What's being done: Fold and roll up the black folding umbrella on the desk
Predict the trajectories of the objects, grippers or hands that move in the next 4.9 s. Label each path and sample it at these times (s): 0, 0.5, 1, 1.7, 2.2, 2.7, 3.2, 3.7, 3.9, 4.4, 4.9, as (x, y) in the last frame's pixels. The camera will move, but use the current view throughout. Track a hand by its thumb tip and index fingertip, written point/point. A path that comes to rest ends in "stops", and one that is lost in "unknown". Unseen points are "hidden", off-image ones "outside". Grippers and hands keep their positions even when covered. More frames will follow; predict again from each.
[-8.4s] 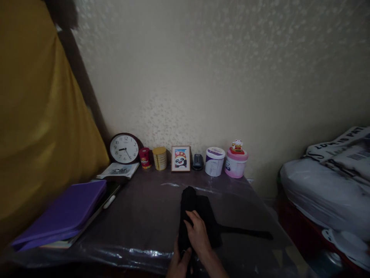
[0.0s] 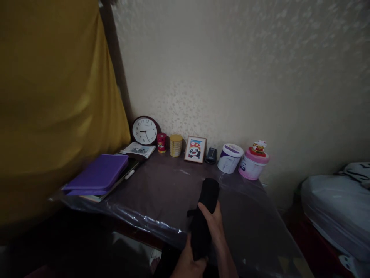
black folding umbrella: (204, 218) (203, 218) (203, 219) (197, 219) stops
left hand: (208, 256)/(196, 231) (208, 256)/(202, 236) (199, 254)/(190, 219) (190, 250)/(185, 215) (188, 249)/(187, 215) (186, 248)/(186, 215) (187, 244)/(187, 215) (185, 246)/(187, 216) (186, 248)/(187, 216) (184, 260)/(183, 221) (183, 260)/(185, 224)
right hand: (201, 202)/(210, 196) (204, 200)/(210, 195) (203, 200)/(213, 198) (200, 205)/(196, 200) (201, 214)/(195, 206) (203, 212)/(201, 212) (200, 210)/(196, 212) (197, 207)/(195, 207) (198, 204)/(195, 207) (203, 204)/(200, 203) (193, 208)/(194, 205)

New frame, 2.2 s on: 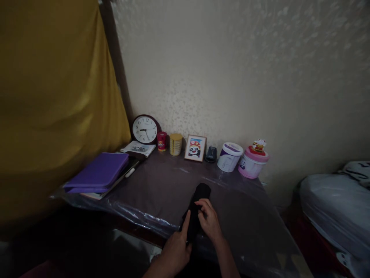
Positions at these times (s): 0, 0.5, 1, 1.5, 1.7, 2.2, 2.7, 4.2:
left hand: (187, 246)/(187, 212) (186, 245)/(186, 213) (187, 240)/(187, 213) (185, 243)/(187, 214) (186, 245)/(187, 213) (184, 256)/(183, 218) (182, 256)/(185, 221) (180, 229)/(174, 211)
right hand: (201, 212)/(195, 204) (203, 209)/(201, 209) (200, 208)/(196, 209) (197, 204)/(195, 205) (197, 202)/(195, 205) (203, 202)/(199, 201) (193, 206)/(194, 203) (228, 213)/(226, 214)

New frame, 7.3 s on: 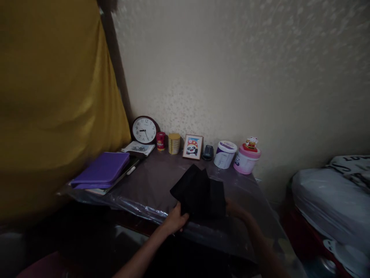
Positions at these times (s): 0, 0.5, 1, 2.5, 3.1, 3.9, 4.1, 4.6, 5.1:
black folding umbrella: (197, 194) (201, 199) (203, 203) (205, 200) (203, 204) (203, 200) stops
left hand: (188, 214)/(186, 202) (189, 220)/(187, 203) (187, 225)/(186, 203) (189, 231)/(193, 204) (191, 229)/(191, 202) (195, 224)/(187, 201) (194, 225)/(187, 202) (195, 225)/(188, 203) (195, 228)/(195, 222)
right hand: (217, 200)/(216, 199) (233, 194)/(230, 192) (203, 180)/(196, 176) (194, 198)/(191, 198) (202, 178)/(199, 179) (224, 204)/(225, 202) unknown

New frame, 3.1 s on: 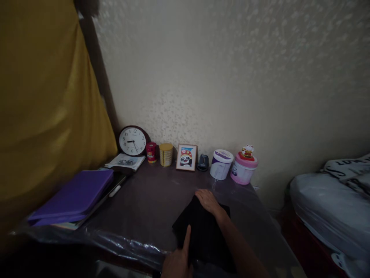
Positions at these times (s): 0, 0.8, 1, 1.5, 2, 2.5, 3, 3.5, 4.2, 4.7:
left hand: (187, 266)/(187, 227) (192, 258)/(182, 226) (191, 259)/(182, 228) (192, 260)/(183, 229) (193, 265)/(193, 254) (183, 230)/(188, 232) (196, 208)/(200, 202) (189, 227)/(191, 219) (196, 257)/(191, 229) (194, 258)/(188, 229)
right hand: (197, 194)/(195, 195) (225, 228)/(225, 223) unknown

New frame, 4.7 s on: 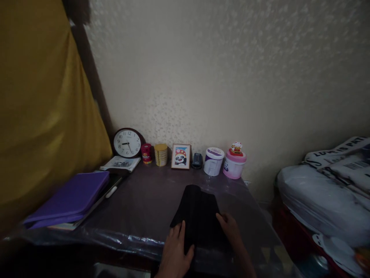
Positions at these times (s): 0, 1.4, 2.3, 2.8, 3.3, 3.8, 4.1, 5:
left hand: (189, 245)/(183, 221) (189, 247)/(182, 228) (188, 252)/(179, 225) (190, 253)/(179, 225) (188, 244)/(179, 222) (186, 243)/(177, 221) (186, 242)/(177, 222) (184, 245)/(176, 222)
right hand: (218, 214)/(219, 216) (180, 218)/(178, 210) (187, 211)/(182, 209) (197, 187)/(197, 184) (214, 208)/(212, 210) (209, 214)/(210, 211) (209, 215)/(210, 211) (201, 202)/(199, 203)

